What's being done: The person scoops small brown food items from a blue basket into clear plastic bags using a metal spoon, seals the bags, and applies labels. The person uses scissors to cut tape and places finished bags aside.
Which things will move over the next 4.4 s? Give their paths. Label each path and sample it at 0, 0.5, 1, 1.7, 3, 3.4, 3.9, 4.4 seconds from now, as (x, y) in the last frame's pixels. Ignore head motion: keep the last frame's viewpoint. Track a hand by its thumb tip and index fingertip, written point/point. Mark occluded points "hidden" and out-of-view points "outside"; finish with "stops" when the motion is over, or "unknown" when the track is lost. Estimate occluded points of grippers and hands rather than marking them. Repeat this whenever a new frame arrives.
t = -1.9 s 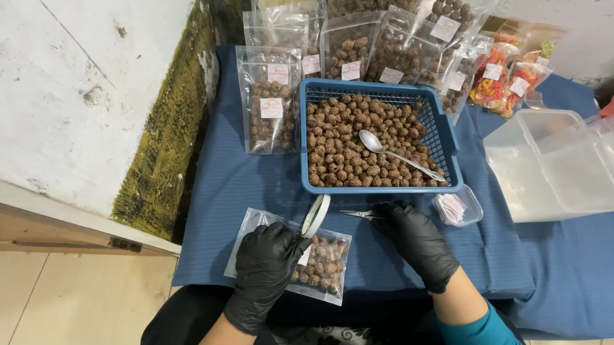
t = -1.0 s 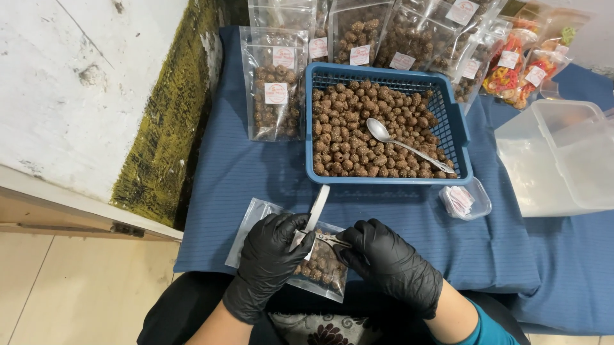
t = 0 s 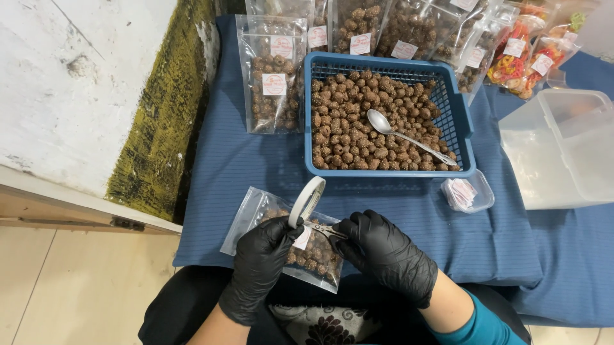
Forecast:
black-handled scissors: (327, 231) (338, 232) (329, 226) (328, 223) (362, 197) stops
roll of clear tape: (307, 202) (309, 200) (309, 200) (311, 201) (330, 207) (336, 219) (332, 222) (334, 224)
left hand: (298, 232)/(301, 220) (297, 228)/(299, 217) (296, 227)/(300, 217) (298, 227)/(300, 217) (296, 232)/(282, 198) (316, 233)/(307, 219) (309, 227)/(308, 221) (302, 220)/(300, 215)
right hand: (338, 242)/(339, 231) (354, 252)/(353, 230) (337, 242)/(342, 226) (338, 234)/(350, 231) (332, 241)/(333, 231) (326, 244)/(334, 244) (323, 248)/(329, 247) (332, 246)/(328, 236)

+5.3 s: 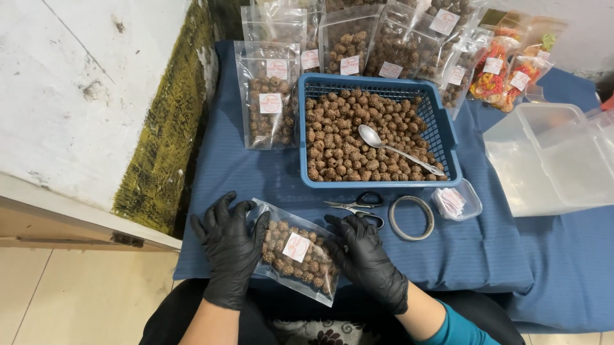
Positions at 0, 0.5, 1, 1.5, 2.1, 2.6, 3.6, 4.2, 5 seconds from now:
labeled clear bag of brown balls: (291, 249) (302, 209) (286, 212) (293, 214) (539, 73) (466, 80) (473, 85) stops
unlabeled clear zip bag: hidden hidden hidden hidden hidden hidden hidden (605, 162) outside
left hand: (266, 214)/(252, 208) (291, 233)/(261, 189) (297, 228)/(290, 202) (296, 232)/(282, 207) (315, 200)/(294, 163) (309, 195)/(294, 164) (300, 188)/(293, 172) (297, 184)/(291, 176) (288, 184)/(270, 166)
right hand: (327, 243)/(328, 218) (352, 232)/(353, 215) (331, 240)/(327, 231) (336, 246)/(326, 234) (532, 116)/(535, 109) (483, 104)/(478, 100) (573, 147)/(577, 155) (578, 187)/outside outside

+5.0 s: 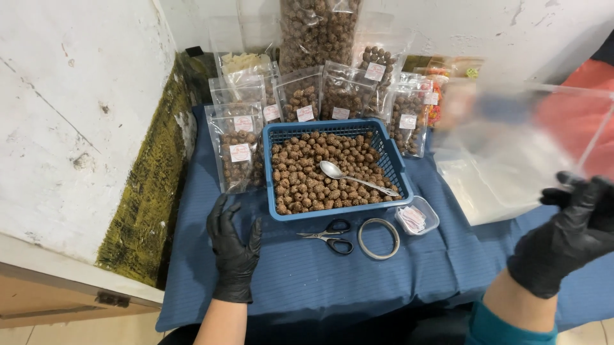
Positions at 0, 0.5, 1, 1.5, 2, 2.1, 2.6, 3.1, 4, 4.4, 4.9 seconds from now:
unlabeled clear zip bag: (532, 139) (264, 236) (257, 245) (262, 245) (259, 240) (259, 239) (259, 240) (258, 239) (272, 207) stops
metal spoon: (354, 179) (354, 179) (354, 179) (354, 179) (353, 178) (354, 179) (358, 173) (363, 169) (357, 169) (341, 172) (352, 165)
left hand: (256, 218)/(239, 205) (307, 272)/(267, 204) (306, 268)/(272, 208) (306, 257)/(275, 208) (304, 246)/(263, 207) (303, 247)/(264, 207) (304, 247)/(264, 207) (302, 245)/(262, 207) (319, 205)/(281, 158) (319, 207)/(275, 164) (309, 203)/(271, 162)
right hand: (600, 181)/(570, 187) (316, 256)/(315, 230) (307, 262)/(306, 233) (364, 200)/(364, 184) (379, 191)/(380, 185) (378, 191)/(379, 190) (372, 178)/(370, 172) (382, 175)/(375, 172) (402, 170)/(392, 166) (382, 182)/(374, 176) (369, 176)/(361, 168)

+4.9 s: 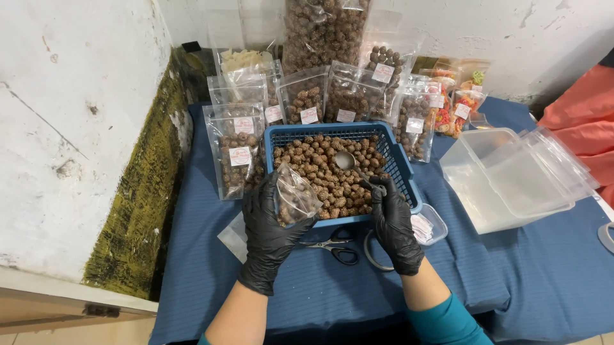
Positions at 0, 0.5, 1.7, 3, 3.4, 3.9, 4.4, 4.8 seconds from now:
metal spoon: (360, 173) (354, 180) (345, 189) (359, 176) (337, 191) (359, 178) (350, 178) (345, 180)
right hand: (378, 186)/(369, 177) (378, 186)/(364, 181) (397, 196)/(383, 189) (395, 183)/(387, 177) (382, 202)/(371, 192) (381, 187)/(372, 178) (384, 187)/(374, 181) (377, 185)/(367, 179)

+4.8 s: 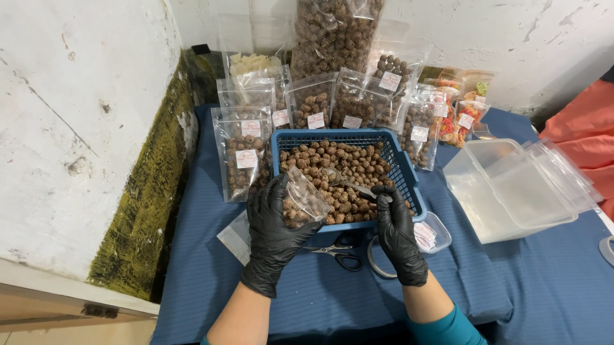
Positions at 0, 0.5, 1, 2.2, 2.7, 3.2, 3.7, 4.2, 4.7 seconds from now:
unlabeled clear zip bag: (277, 217) (277, 216) (277, 215) (277, 215) (277, 215) (277, 215) (295, 217) (274, 211) (273, 211)
metal spoon: (353, 186) (361, 182) (362, 183) (344, 187) (347, 180) (351, 195) (338, 218) (381, 194) (359, 195)
left hand: (325, 217)/(283, 172) (327, 220)/(285, 173) (326, 220)/(285, 173) (325, 217)/(284, 173) (325, 219)/(285, 174) (323, 219)/(283, 173) (340, 232)/(302, 180) (319, 227)/(280, 171) (313, 227)/(276, 178)
right hand: (385, 192)/(375, 186) (404, 197)/(395, 188) (406, 199)/(395, 189) (368, 194)/(363, 184) (381, 191)/(370, 186) (399, 214)/(388, 204) (372, 232)/(351, 221) (418, 189)/(407, 183) (390, 190)/(380, 189)

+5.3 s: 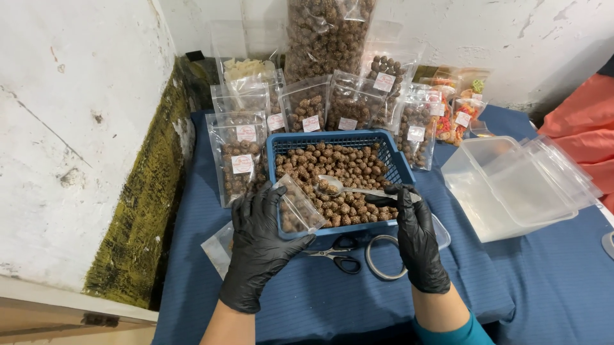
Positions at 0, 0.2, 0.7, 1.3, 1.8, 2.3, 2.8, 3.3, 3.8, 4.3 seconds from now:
metal spoon: (361, 191) (351, 200) (384, 180) (361, 188) (360, 187) (335, 207) (390, 171) (388, 174) (384, 178) (363, 185)
right hand: (408, 193)/(397, 182) (393, 198)/(384, 189) (399, 193)/(389, 185) (391, 191)/(383, 187) (403, 200)/(392, 187) (379, 219)/(362, 213) (400, 191)/(392, 177) (409, 185)/(396, 179) (406, 186)/(392, 183) (393, 187)/(385, 183)

